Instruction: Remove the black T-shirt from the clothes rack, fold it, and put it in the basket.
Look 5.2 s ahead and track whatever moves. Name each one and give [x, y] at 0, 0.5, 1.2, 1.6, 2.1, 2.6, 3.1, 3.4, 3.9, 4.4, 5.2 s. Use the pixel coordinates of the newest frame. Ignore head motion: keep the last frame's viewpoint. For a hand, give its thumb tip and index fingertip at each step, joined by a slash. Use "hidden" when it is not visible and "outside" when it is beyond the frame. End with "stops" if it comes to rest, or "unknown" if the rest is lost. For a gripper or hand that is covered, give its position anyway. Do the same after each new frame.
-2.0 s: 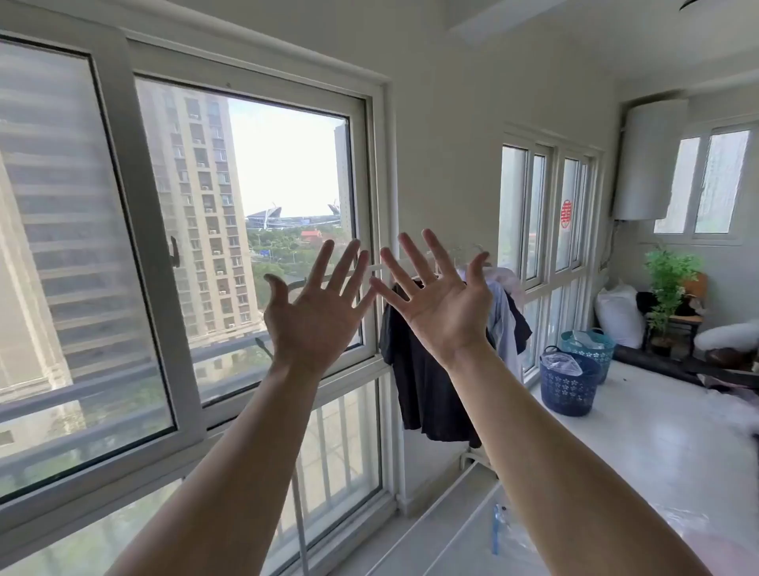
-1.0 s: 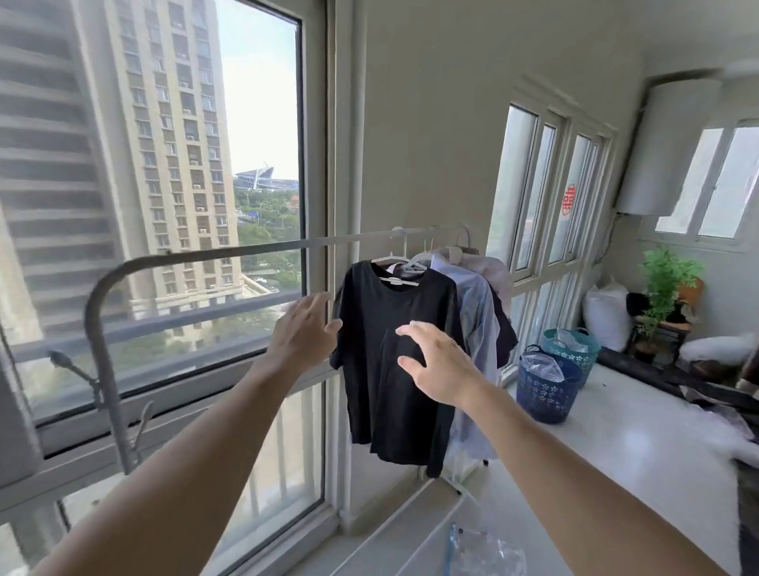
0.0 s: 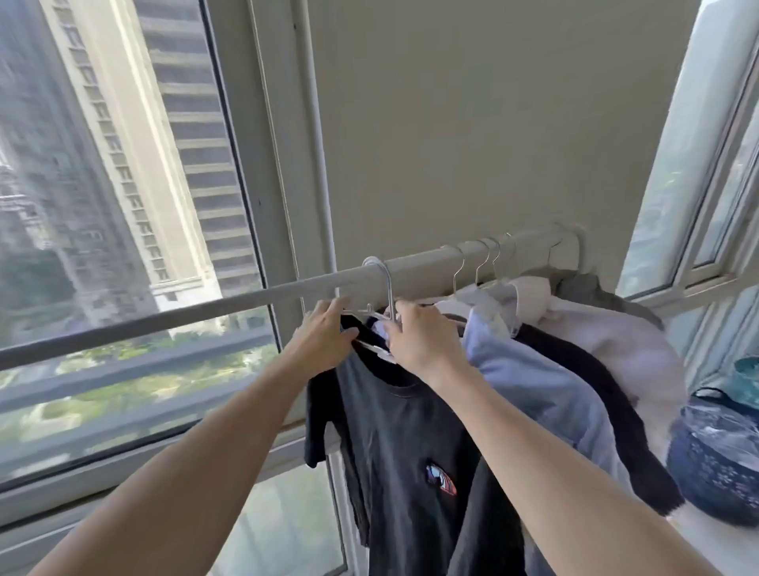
black T-shirt: [415, 475] [374, 470] outside outside hidden hidden hidden hidden hidden hidden hidden
gray clothes hanger: [385, 323] [314, 347] outside hidden hidden hidden hidden hidden hidden hidden hidden
left hand: [354, 328]/[347, 295] [221, 356]/[227, 342] outside unknown
right hand: [386, 319]/[397, 324] [310, 333]/[313, 343] outside unknown

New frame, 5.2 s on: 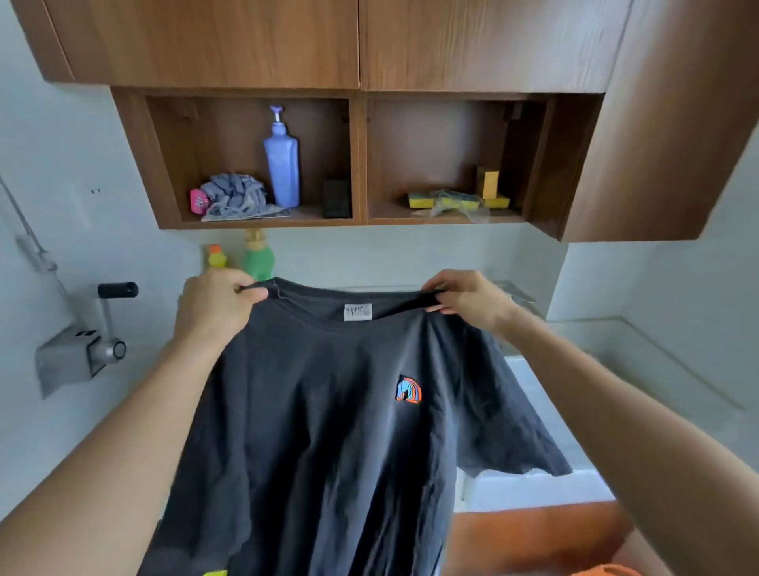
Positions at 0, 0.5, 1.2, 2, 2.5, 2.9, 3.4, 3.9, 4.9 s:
black T-shirt: [344, 445] [346, 352] [345, 364] [354, 367] [347, 350] [338, 369] [335, 379] [340, 383] [366, 393]
left hand: [264, 289]/[259, 295] [287, 276]/[283, 283] [333, 341]/[321, 334] [377, 327]/[374, 315] [366, 320]/[362, 314] unknown
right hand: [446, 298]/[427, 296] [383, 283]/[380, 271] [380, 332]/[387, 327] [432, 338]/[452, 354] [378, 303]/[380, 297] [377, 353]/[390, 340] [381, 352]/[392, 345] [387, 378]/[390, 347] [454, 427]/[453, 381]

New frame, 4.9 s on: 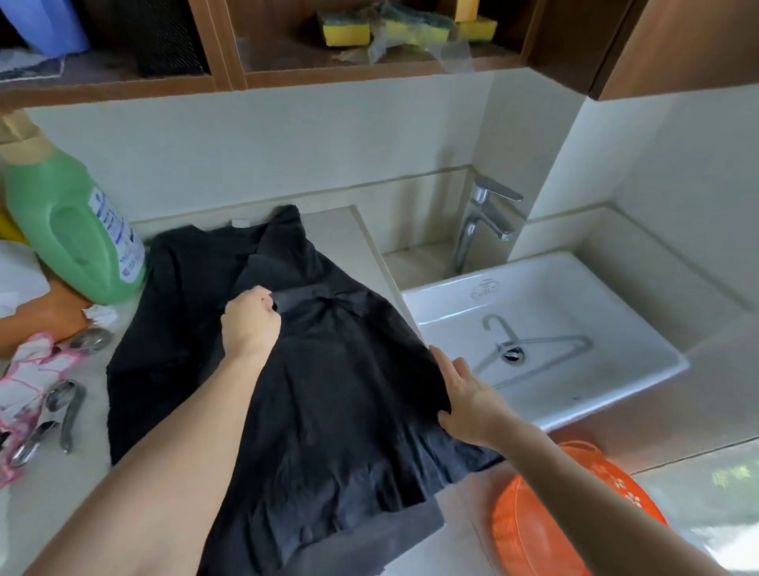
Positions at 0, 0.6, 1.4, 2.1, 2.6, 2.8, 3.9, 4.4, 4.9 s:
black T-shirt: [308, 386] [260, 420] [256, 427] [247, 401] [264, 367] [263, 354] [280, 347] [259, 338] [267, 322]
left hand: [261, 315]/[274, 308] [414, 397]/[420, 406] [345, 426]/[346, 422] [292, 385]/[287, 374] [255, 301]/[240, 296] [205, 279]/[206, 269] [169, 334]/[187, 327] [107, 271]/[110, 263] [216, 232]/[234, 217]
right hand: [444, 412]/[433, 344] [422, 475]/[413, 400] [400, 568]/[389, 537] [366, 430]/[360, 401] [325, 335]/[312, 308] [300, 319]/[293, 291] [238, 321]/[239, 293] [245, 278]/[240, 274] [209, 245]/[221, 238]

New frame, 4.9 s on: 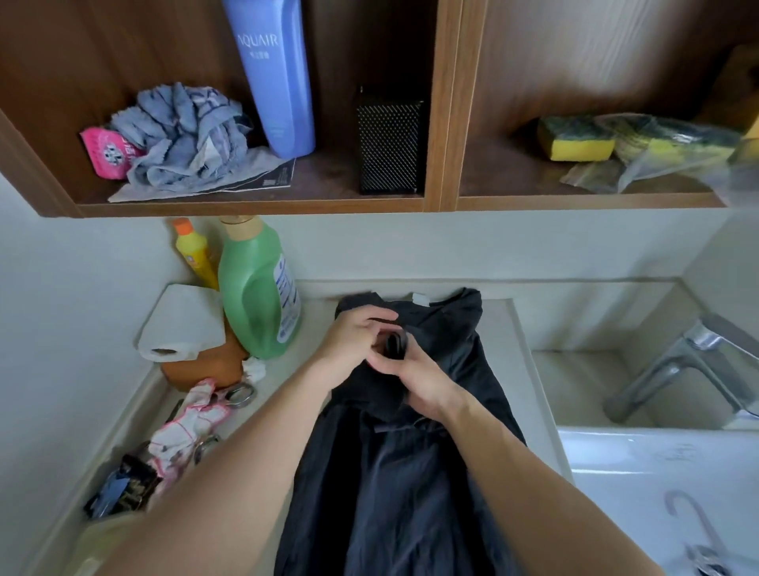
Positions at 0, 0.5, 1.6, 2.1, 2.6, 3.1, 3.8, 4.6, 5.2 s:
black T-shirt: [403, 451] [424, 456] [418, 490] [424, 528] outside outside [434, 533] [424, 453] [426, 427]
left hand: [374, 331]/[395, 318] [397, 412]/[395, 376] [314, 532]/[305, 516] outside outside outside outside/[390, 566] [386, 454]/[392, 430] [394, 332]/[386, 314]
right hand: [367, 351]/[375, 335] [462, 368]/[477, 345] [375, 478]/[371, 475] outside/[325, 562] outside outside/[360, 502] [412, 491]/[411, 461] [460, 356]/[451, 350] [446, 333]/[444, 312]

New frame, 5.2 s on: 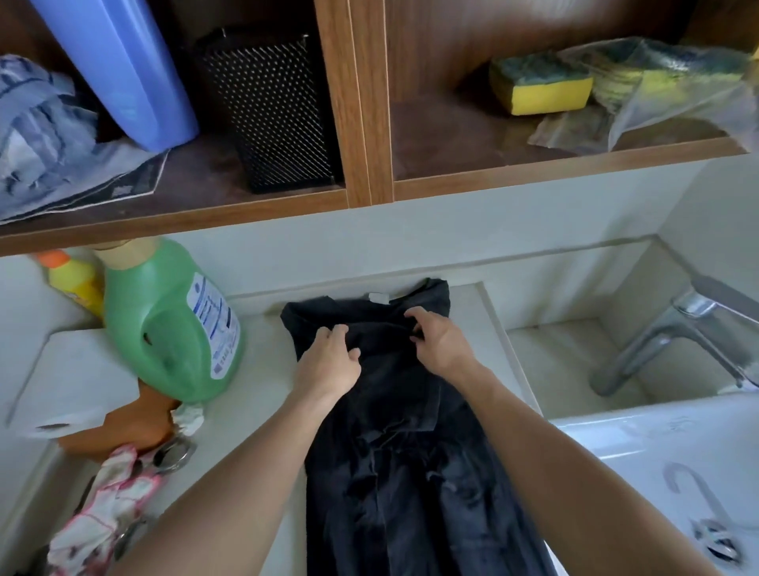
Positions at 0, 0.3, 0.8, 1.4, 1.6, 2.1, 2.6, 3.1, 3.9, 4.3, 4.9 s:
black T-shirt: [403, 451] [396, 440] [398, 435] [425, 543] [430, 548] [425, 522] [420, 516] [432, 557] [441, 566] [440, 561] [404, 485]
left hand: [353, 345]/[342, 324] [320, 327]/[286, 304] [291, 315]/[289, 301] [287, 438]/[281, 416] [303, 495]/[292, 475] [323, 447]/[293, 390] [308, 412]/[304, 393] [303, 421]/[311, 435] [348, 381]/[333, 347] [378, 445]/[359, 386] [310, 396]/[305, 359]
right hand: [414, 335]/[408, 311] [419, 319]/[440, 277] [439, 292]/[436, 280] [468, 375]/[471, 361] [479, 429]/[498, 384] [446, 379]/[460, 355] [439, 354]/[447, 349] [476, 406]/[484, 416] [456, 381]/[450, 357] [449, 417]/[468, 374] [464, 369]/[460, 340]

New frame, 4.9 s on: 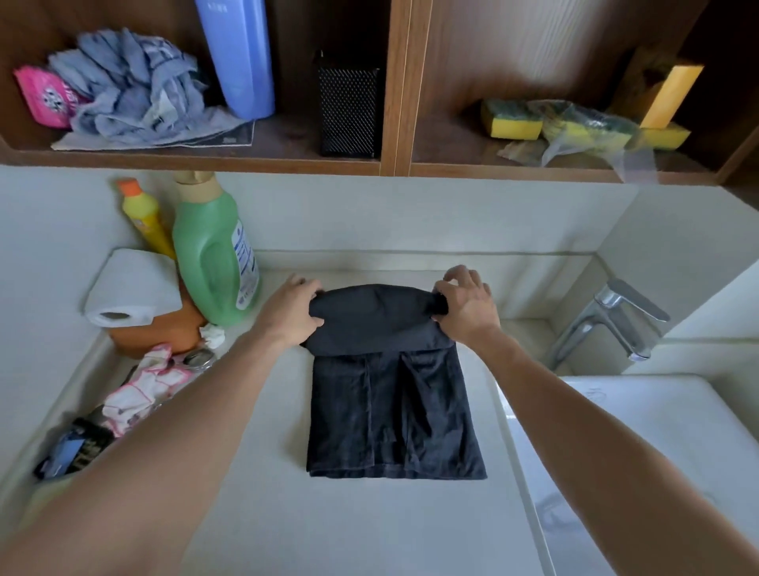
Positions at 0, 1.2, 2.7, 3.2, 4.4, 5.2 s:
black T-shirt: [385, 380] [400, 429] outside outside outside outside
left hand: [320, 321]/[319, 294] [357, 409]/[346, 397] outside outside outside outside
right hand: [437, 317]/[437, 296] [429, 382]/[461, 348] outside outside outside outside

